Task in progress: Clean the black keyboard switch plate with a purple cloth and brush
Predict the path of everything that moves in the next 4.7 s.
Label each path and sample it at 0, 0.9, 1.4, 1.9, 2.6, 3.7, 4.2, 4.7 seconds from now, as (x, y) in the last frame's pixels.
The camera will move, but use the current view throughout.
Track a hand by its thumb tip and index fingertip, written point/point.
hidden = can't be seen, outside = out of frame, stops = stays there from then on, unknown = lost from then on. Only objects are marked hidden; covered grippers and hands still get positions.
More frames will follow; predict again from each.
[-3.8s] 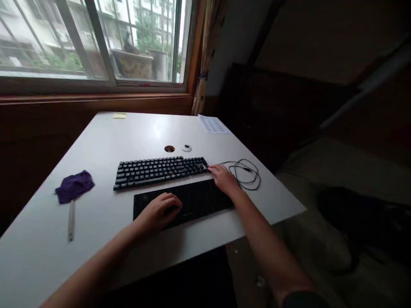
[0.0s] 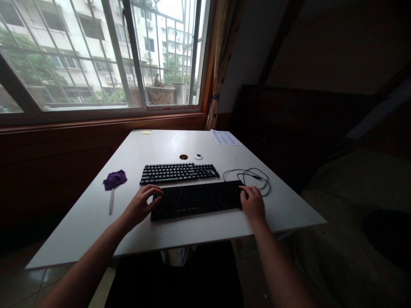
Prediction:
beige toothbrush: (112, 198) (112, 198) (112, 198) (112, 198) (112, 198) (112, 198) (112, 198) (101, 208)
left hand: (161, 198)/(164, 195) (155, 220)/(155, 203) (154, 219)/(155, 204) (154, 219)/(155, 209) (151, 216)/(154, 210) (135, 206)/(138, 203) (118, 181)/(111, 178) (116, 184)/(110, 183)
right hand: (244, 191)/(239, 187) (249, 189)/(244, 185) (247, 191)/(244, 186) (247, 191)/(245, 187) (250, 186)/(252, 187) (252, 189)/(257, 184) (253, 192)/(254, 185) (254, 191)/(255, 187)

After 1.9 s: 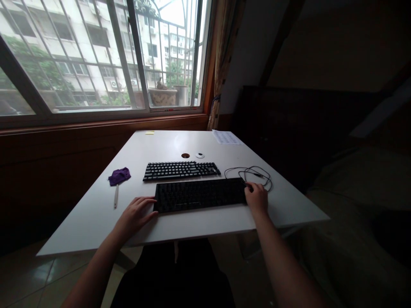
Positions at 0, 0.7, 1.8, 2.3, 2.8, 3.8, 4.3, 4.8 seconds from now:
purple cloth: (119, 176) (119, 176) (119, 176) (120, 175) (120, 176) (115, 181) (104, 182) (123, 173)
beige toothbrush: (117, 193) (117, 193) (117, 193) (117, 193) (106, 202) (112, 207) (104, 203) (128, 193)
left hand: (157, 212)/(157, 203) (154, 209)/(156, 205) (139, 200)/(142, 197) (122, 177)/(115, 174) (120, 180)/(115, 179) (117, 182)/(115, 184) (105, 180)/(100, 180) (122, 172)/(119, 174)
right hand: (248, 188)/(246, 184) (250, 182)/(253, 184) (253, 185)/(258, 181) (253, 188)/(255, 182) (255, 188)/(256, 184) (255, 187)/(256, 183) (254, 187)/(255, 183) (214, 192)/(211, 194)

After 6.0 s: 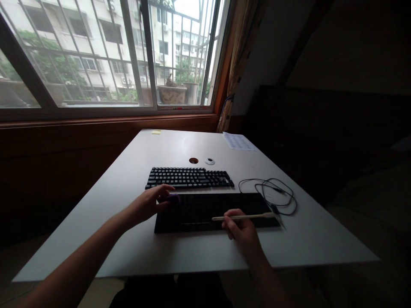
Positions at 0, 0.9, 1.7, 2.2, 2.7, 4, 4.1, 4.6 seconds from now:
purple cloth: (168, 199) (175, 198) (177, 195) stops
beige toothbrush: (243, 217) (195, 190) (207, 184) (202, 190) (202, 193) (205, 185) stops
left hand: (169, 202)/(174, 192) (170, 196)/(170, 193) (167, 194)/(172, 193) (166, 192)/(169, 191) (168, 194)/(173, 193) (174, 210)/(179, 187) stops
right hand: (225, 216)/(225, 218) (182, 191)/(183, 198) (195, 183)/(194, 192) (187, 191)/(189, 198) (186, 194)/(187, 201) (189, 188)/(196, 197) stops

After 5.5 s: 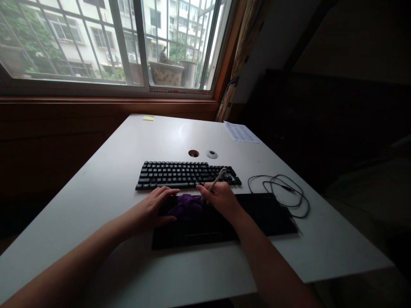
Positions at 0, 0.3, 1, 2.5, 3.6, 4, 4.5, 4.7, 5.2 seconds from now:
purple cloth: (187, 206) (192, 207) (192, 206) (192, 208) (196, 207) stops
beige toothbrush: (215, 183) (216, 180) (219, 180) (219, 184) (224, 180) stops
right hand: (200, 185)/(209, 199) (205, 182)/(215, 195) (207, 181)/(217, 195) (210, 188)/(214, 198) (215, 183)/(219, 193) (215, 183)/(218, 193) (214, 185)/(218, 195) stops

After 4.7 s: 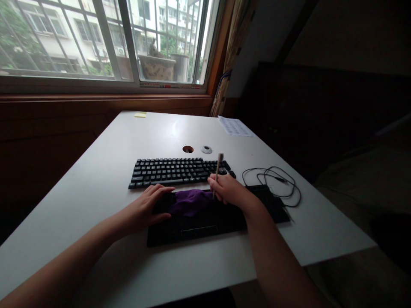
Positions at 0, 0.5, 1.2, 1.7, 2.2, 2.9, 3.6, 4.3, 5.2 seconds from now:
beige toothbrush: (216, 175) (216, 175) (215, 178) (217, 176) (223, 176) (230, 177) (232, 180) (231, 181) (235, 185)
right hand: (208, 180)/(213, 190) (207, 181)/(213, 191) (204, 184)/(215, 195) (209, 179)/(216, 191) (214, 182)/(218, 190) (217, 183)/(223, 191) (219, 181)/(223, 193) stops

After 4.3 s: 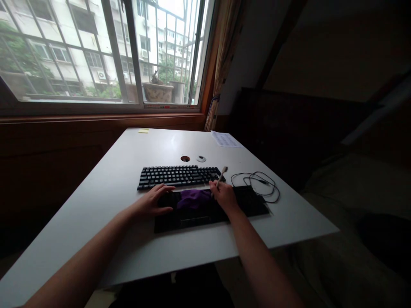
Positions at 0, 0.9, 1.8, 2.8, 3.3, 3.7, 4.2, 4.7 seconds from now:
purple cloth: (194, 199) (194, 198) (193, 199) (193, 199) (194, 199) (193, 198) (196, 199) (205, 197)
beige toothbrush: (219, 181) (222, 183) (222, 181) (222, 181) (222, 181) (221, 182) (226, 180) (234, 178)
left hand: (171, 209)/(175, 190) (170, 210)/(173, 183) (169, 202)/(169, 195) (168, 202)/(167, 197) (168, 202)/(162, 200) stops
right hand: (210, 182)/(214, 193) (210, 182)/(214, 193) (211, 181)/(215, 192) (211, 181)/(214, 192) (210, 182)/(214, 192) (210, 182)/(213, 192) (218, 179)/(220, 189) (225, 177)/(224, 186)

